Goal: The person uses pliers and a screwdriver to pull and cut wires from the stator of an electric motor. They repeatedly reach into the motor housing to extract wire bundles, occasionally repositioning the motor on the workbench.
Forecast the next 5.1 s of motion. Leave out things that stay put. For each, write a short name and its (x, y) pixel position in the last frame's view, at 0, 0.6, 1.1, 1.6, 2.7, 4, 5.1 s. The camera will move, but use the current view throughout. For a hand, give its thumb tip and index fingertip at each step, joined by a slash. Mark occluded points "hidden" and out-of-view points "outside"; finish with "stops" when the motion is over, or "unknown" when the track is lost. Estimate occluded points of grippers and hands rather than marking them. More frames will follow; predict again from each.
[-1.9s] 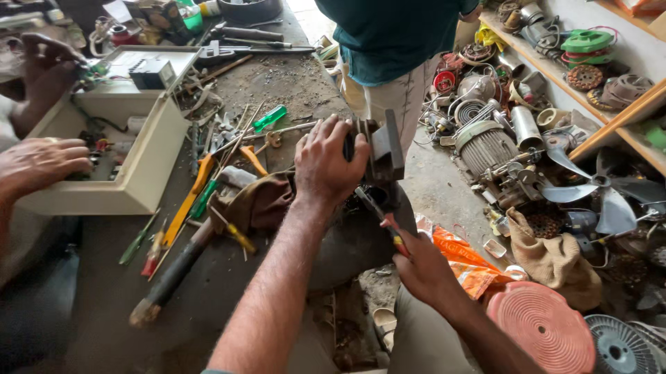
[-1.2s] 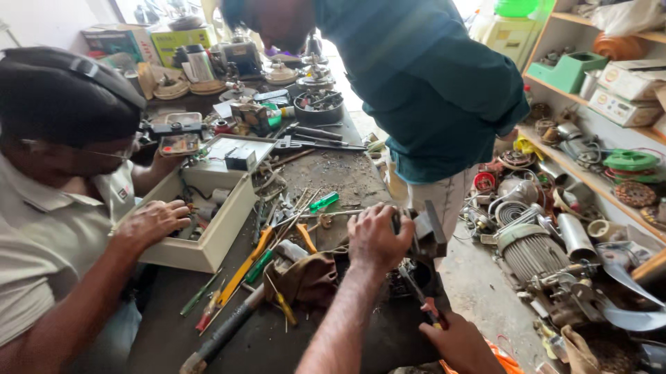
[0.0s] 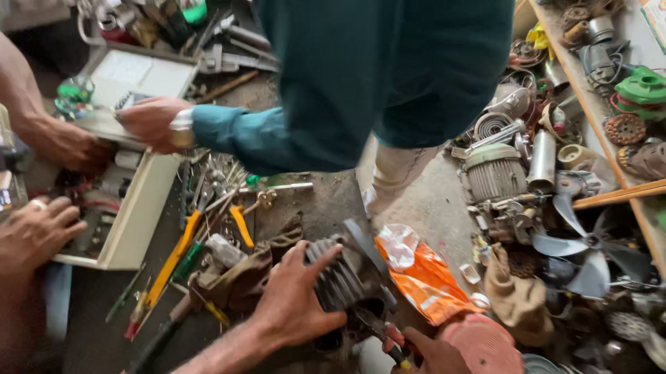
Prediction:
dark finned motor housing: (341, 286) (333, 281) (340, 265) (341, 262) (334, 334) outside (326, 351)
red-handled pliers: (390, 338) (386, 306) (394, 303) (389, 298) (397, 346) (478, 290) hidden
tangled wire bundle: hidden (329, 323) (343, 310) (342, 294) outside (388, 286) hidden
left hand: (339, 320)/(338, 245) (340, 221)/(307, 228) (342, 210)/(314, 220) (340, 208)/(318, 230) (335, 333)/(319, 297) (292, 358)/(278, 344) outside/(386, 370)
right hand: (395, 356)/(393, 336) (404, 337)/(413, 315) (408, 344)/(413, 293) (401, 341)/(405, 298) (409, 360)/(410, 337) (476, 317)/(479, 295) (402, 340)/(406, 315)

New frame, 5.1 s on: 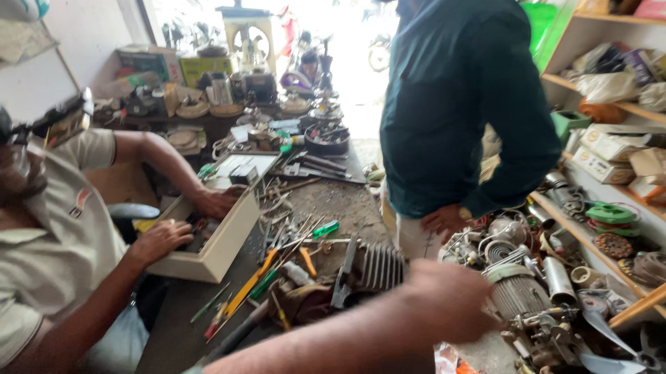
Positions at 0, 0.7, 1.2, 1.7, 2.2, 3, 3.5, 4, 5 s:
dark finned motor housing: (375, 272) (375, 272) (367, 260) (375, 251) (370, 253) stops
left hand: (442, 307)/(426, 294) (244, 278)/(247, 270) (359, 246)/(347, 220) (377, 218)/(359, 209) (362, 210)/(344, 212) (379, 291)/(380, 276) (363, 324)/(366, 289) (364, 330)/(368, 298) (363, 332)/(369, 298)
right hand: (432, 357)/(433, 337) outside outside outside outside outside outside stops

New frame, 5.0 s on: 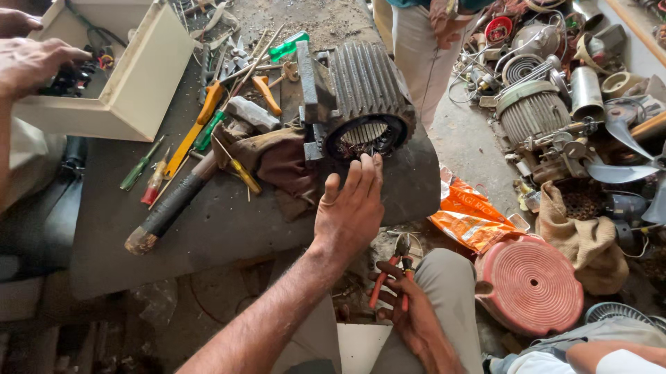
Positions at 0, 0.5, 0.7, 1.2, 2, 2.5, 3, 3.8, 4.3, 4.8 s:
red-handled pliers: (399, 267) (399, 267) (400, 267) (398, 263) (396, 260) (410, 282) (376, 224) (378, 171) (386, 152) (380, 169)
left hand: (368, 195)/(371, 155) (374, 199)/(360, 147) (378, 190)/(354, 139) (380, 187)/(363, 150) (363, 94)/(362, 76) (362, 27)/(354, 7) (370, 31)/outside (378, 34)/(353, 25) (374, 26)/(348, 24) (336, 30)/(348, 20)
right hand: (393, 280)/(378, 266) (394, 283)/(381, 267) (395, 281)/(381, 266) (394, 277)/(382, 263) (387, 282)/(377, 270) (406, 320)/(400, 297) (382, 273)/(365, 244) (393, 203)/(378, 191) (397, 186)/(375, 158) (377, 212)/(385, 175)

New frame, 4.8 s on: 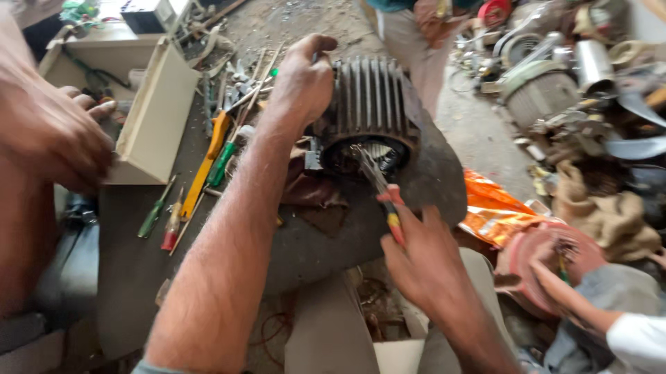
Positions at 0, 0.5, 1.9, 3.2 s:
red-handled pliers: (387, 195) (376, 170) (379, 175) (363, 166)
left hand: (320, 60)/(331, 45) (305, 61)/(306, 51) (304, 71)/(314, 61) (305, 66)/(316, 58)
right hand: (392, 241)/(393, 199) (392, 200)/(387, 168) (378, 206)/(377, 203) (361, 196)/(363, 186)

